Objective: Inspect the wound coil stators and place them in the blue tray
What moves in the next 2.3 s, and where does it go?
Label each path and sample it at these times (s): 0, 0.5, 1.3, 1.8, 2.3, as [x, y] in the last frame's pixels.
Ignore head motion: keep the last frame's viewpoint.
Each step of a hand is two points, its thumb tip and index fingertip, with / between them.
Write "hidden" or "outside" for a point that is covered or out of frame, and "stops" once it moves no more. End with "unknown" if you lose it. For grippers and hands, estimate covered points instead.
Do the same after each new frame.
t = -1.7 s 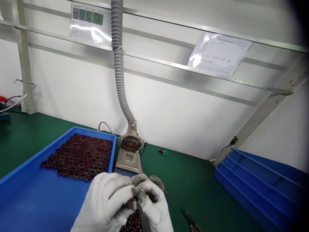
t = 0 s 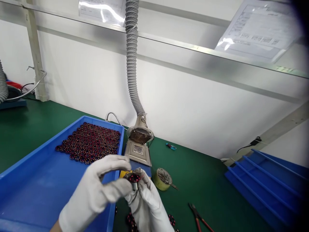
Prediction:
wound coil stator: [134, 180] [141, 181] [137, 187] [137, 189] [140, 193]
left hand: [128, 181]/[132, 172] [132, 186]/[139, 170] [122, 174]/[126, 170] [122, 185]/[127, 177] [122, 183]/[126, 177]
right hand: [139, 174]/[138, 171] [150, 178]/[140, 172] [135, 176]/[133, 175] [140, 174]/[140, 177] [143, 180]/[141, 178]

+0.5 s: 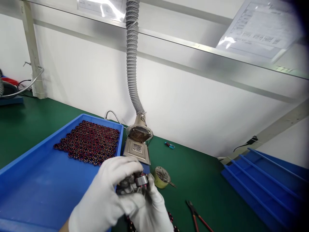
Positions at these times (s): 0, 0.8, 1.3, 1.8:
wound coil stator: [141, 180] [136, 185] [136, 187] [139, 191]
left hand: [132, 185]/[138, 168] [121, 173]/[126, 169] [121, 184]/[127, 176] [121, 182]/[125, 176]
right hand: [150, 177]/[140, 170] [134, 175]/[132, 173] [139, 173]/[139, 175] [142, 179]/[141, 177]

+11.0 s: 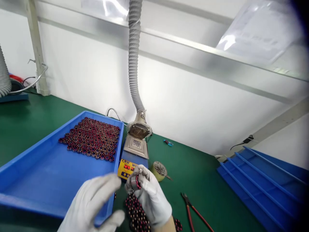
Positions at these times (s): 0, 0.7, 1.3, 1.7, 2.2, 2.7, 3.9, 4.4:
wound coil stator: [136, 182] [141, 174] [138, 170] [139, 170] [139, 170] [137, 168] [139, 169] [136, 171]
left hand: [122, 199]/[119, 172] [137, 173]/[145, 168] [134, 168]/[139, 165] [132, 167]/[141, 165] [135, 175]/[145, 163] [130, 162]/[132, 157] [135, 168]/[134, 155] [126, 155]/[128, 157]
right hand: [138, 177]/[137, 172] [147, 169]/[144, 164] [155, 167]/[153, 163] [137, 167]/[138, 159] [145, 170]/[141, 164] [136, 167]/[135, 162] [138, 170]/[141, 163] [134, 173]/[137, 178]

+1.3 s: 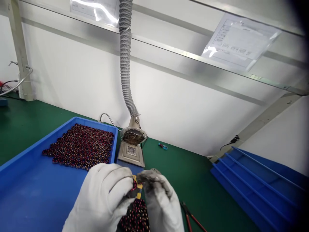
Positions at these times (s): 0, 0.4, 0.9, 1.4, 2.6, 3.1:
left hand: [128, 187]/[133, 182] [125, 185]/[136, 182] [129, 194]/[140, 180] [122, 179]/[126, 173] [128, 189]/[127, 169] [118, 171]/[120, 173]
right hand: [151, 183]/[149, 177] [132, 183]/[133, 172] [141, 187]/[136, 179] [131, 183]/[129, 176] [132, 186]/[136, 177] [128, 191]/[131, 198]

